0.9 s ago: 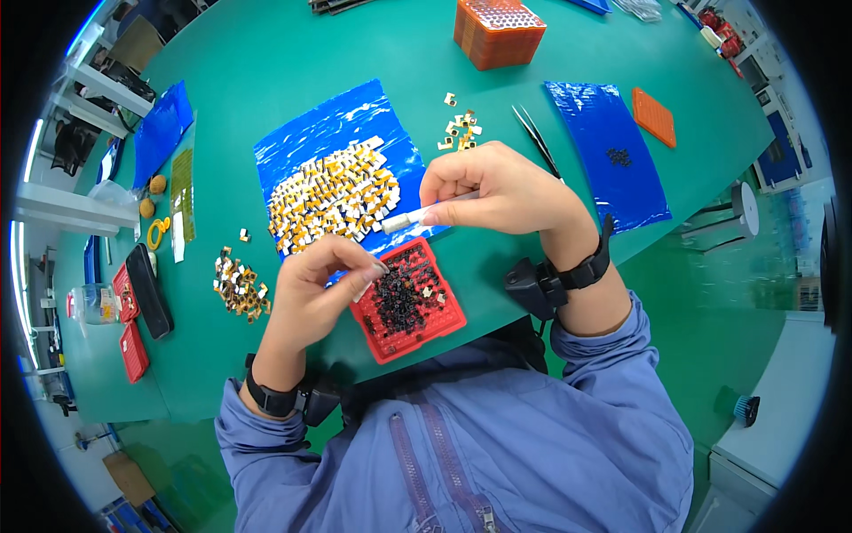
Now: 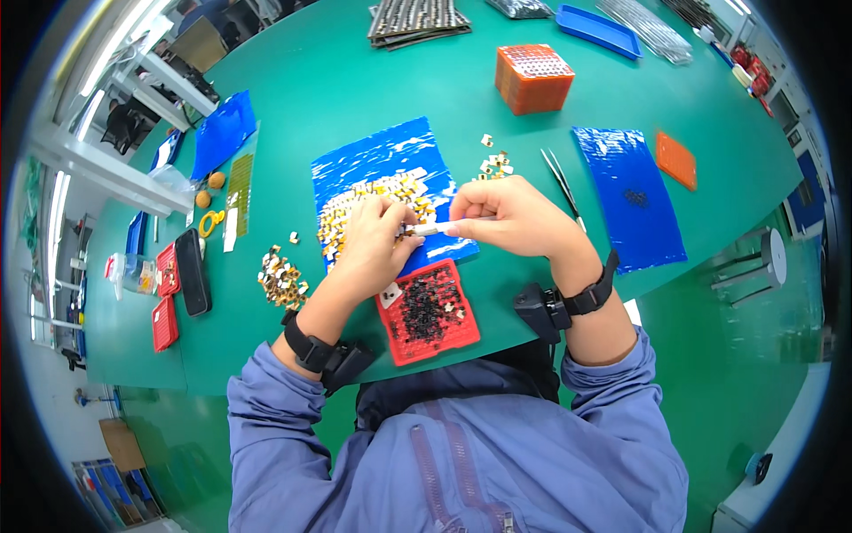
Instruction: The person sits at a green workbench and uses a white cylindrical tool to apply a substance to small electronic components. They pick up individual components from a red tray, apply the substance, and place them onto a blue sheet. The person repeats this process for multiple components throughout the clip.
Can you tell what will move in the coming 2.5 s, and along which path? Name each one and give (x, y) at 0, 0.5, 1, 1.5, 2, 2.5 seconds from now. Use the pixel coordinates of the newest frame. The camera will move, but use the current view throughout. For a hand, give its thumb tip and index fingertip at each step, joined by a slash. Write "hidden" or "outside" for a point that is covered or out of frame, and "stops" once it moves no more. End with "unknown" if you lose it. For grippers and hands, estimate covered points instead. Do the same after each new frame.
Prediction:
white cylindrical applicator tool: (434, 228) (444, 229) (445, 233) (440, 256) (439, 269) (445, 269)
small yellow-and-white electronic component: hidden hidden (312, 271) (397, 269) (410, 278) (412, 280)
left hand: (414, 242)/(408, 223) (302, 292)/(294, 280) (312, 281)/(305, 278) (389, 267)/(385, 259) (399, 274)/(400, 270) (403, 276)/(404, 276)
right hand: (451, 233)/(462, 225) (456, 231)/(467, 230) (456, 237)/(467, 233) (454, 259)/(454, 254) (450, 264)/(447, 264) (453, 265)/(455, 263)

